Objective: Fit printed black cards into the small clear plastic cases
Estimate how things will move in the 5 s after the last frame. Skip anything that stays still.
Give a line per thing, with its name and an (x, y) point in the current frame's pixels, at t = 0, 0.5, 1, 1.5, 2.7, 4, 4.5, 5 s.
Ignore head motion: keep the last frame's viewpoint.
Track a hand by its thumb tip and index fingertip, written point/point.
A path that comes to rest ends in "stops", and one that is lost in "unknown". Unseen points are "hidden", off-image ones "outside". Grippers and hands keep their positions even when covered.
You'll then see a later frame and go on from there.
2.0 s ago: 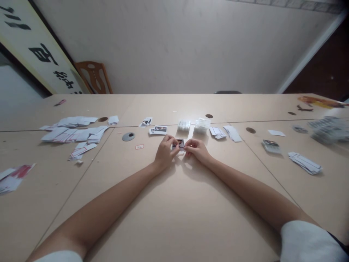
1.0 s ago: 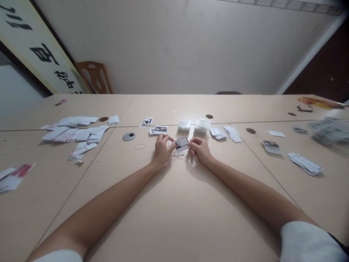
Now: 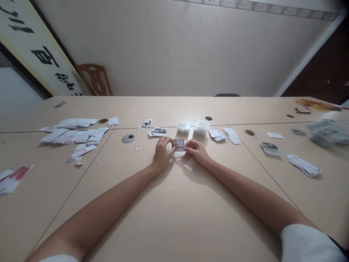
black printed label card: (178, 144) (180, 146) (180, 147) (182, 146) (177, 143) (177, 141) (176, 142) (183, 150)
white backing paper: (179, 147) (181, 149) (181, 150) (183, 149) (187, 147) (219, 133) stops
left hand: (176, 145)/(175, 144) (176, 147)/(177, 146) (173, 146)/(175, 146) (172, 146)/(175, 144) (172, 142)/(172, 141) (174, 141)/(173, 143) (174, 142)/(171, 140) (178, 149)/(183, 146)
right hand: (182, 147)/(186, 148) (184, 147)/(187, 151) (185, 147)/(188, 151) (190, 145)/(192, 149) (194, 143)/(197, 148) (219, 132)/(222, 135) (206, 133)/(208, 137) (185, 145)/(183, 148)

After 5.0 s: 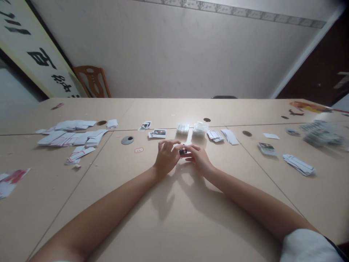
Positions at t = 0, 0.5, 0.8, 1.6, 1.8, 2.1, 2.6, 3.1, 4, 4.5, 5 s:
black printed label card: (183, 151) (189, 145) (186, 154) (188, 145) (191, 143) (192, 140) (195, 132) stops
small clear plastic case: (178, 153) (178, 153) (178, 153) (178, 153) (180, 150) (182, 150) stops
left hand: (178, 150)/(182, 147) (182, 152)/(185, 147) (180, 146)/(179, 146) (176, 143)/(176, 145) (182, 152)/(176, 144) (184, 157)/(178, 146) (184, 152)/(181, 149) (180, 145)/(177, 152) (183, 151)/(185, 146) (182, 152)/(185, 145) (179, 153)/(182, 149)
right hand: (185, 146)/(183, 149) (190, 143)/(192, 146) (186, 150)/(188, 152) (188, 142)/(193, 144) (192, 140)/(196, 142) (191, 142)/(196, 139) (189, 144)/(198, 134) (187, 146)/(194, 135) stops

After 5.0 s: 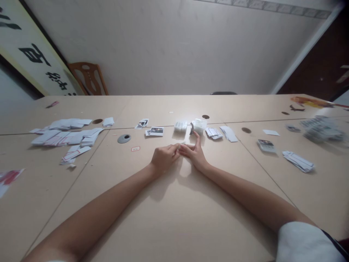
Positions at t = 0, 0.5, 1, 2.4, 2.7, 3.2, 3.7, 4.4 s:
left hand: (176, 151)/(180, 147) (176, 151)/(178, 150) (177, 151)/(182, 146) (171, 146)/(172, 147) (173, 149)/(174, 146) (175, 153)/(178, 150) (175, 151)/(177, 148) (171, 145)/(173, 142)
right hand: (182, 145)/(191, 132) (181, 145)/(192, 132) (182, 145)/(193, 131) (190, 142)/(197, 132) (188, 141)/(197, 131) (186, 142)/(195, 132) (188, 142)/(195, 133) (190, 142)/(196, 132)

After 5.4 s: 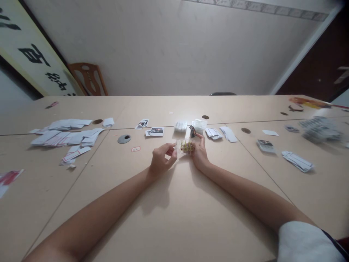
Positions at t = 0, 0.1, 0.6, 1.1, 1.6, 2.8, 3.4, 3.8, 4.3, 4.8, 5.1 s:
black printed label card: (193, 131) (192, 131) (192, 131) (189, 130) (189, 129) (181, 148) stops
left hand: (175, 152)/(177, 150) (175, 152)/(177, 149) (175, 145)/(176, 143) (180, 152)/(184, 145) (176, 145)/(175, 138) (180, 148)/(177, 144) (178, 143)/(177, 145) stops
right hand: (191, 142)/(195, 134) (191, 142)/(195, 134) (188, 141)/(193, 134) (183, 145)/(191, 134) (183, 146)/(190, 133) (184, 145)/(186, 146) stops

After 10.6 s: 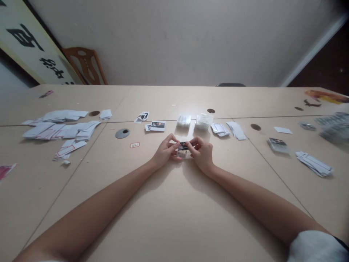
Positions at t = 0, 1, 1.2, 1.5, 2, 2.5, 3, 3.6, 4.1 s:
right hand: (187, 142)/(190, 147) (188, 142)/(191, 145) (188, 142)/(191, 145) (190, 141)/(197, 144) (188, 141)/(189, 142) (189, 140)/(191, 143) (190, 140)/(190, 142) (190, 145)/(188, 140) (193, 144)/(191, 139)

